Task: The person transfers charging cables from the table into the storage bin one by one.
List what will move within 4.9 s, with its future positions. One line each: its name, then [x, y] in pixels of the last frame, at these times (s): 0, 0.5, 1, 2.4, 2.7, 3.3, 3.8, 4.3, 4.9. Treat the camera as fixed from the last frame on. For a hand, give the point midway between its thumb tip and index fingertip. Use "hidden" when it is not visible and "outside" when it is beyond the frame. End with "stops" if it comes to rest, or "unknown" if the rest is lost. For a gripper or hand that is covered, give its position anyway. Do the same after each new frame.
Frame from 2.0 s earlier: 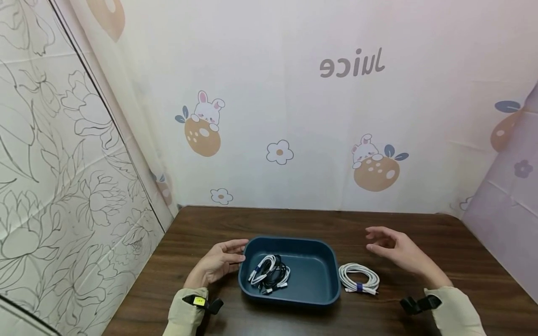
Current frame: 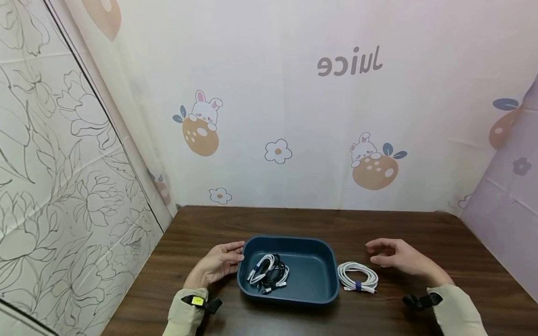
right hand: [379, 253] [377, 259] [374, 265] [372, 268] [372, 267] [371, 269] [373, 269] stops

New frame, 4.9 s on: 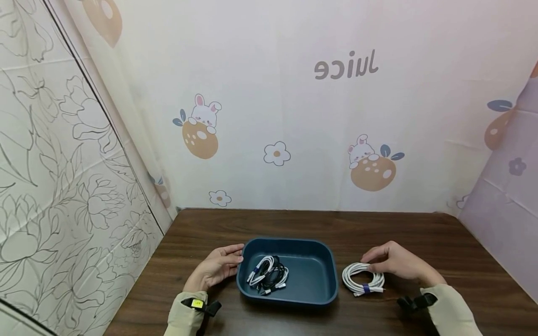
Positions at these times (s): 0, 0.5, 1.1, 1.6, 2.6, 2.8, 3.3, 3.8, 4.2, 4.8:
large coiled white cable with blue strap: [363, 278] [366, 276] [368, 273] [368, 269] [351, 255] [345, 253] [328, 248] [313, 244] [303, 244] [289, 250]
right hand: [374, 267] [379, 264] [381, 261] [381, 258] [364, 244] [357, 243] [342, 237] [325, 233] [314, 234] [298, 239]

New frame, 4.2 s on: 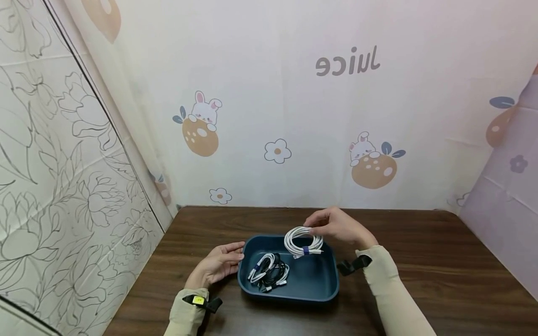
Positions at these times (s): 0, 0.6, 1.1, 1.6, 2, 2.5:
large coiled white cable with blue strap: [303, 242] [290, 248] [281, 256] [274, 265] [271, 267] [272, 270]
right hand: [315, 231] [299, 237] [290, 244] [284, 252] [280, 255] [280, 258]

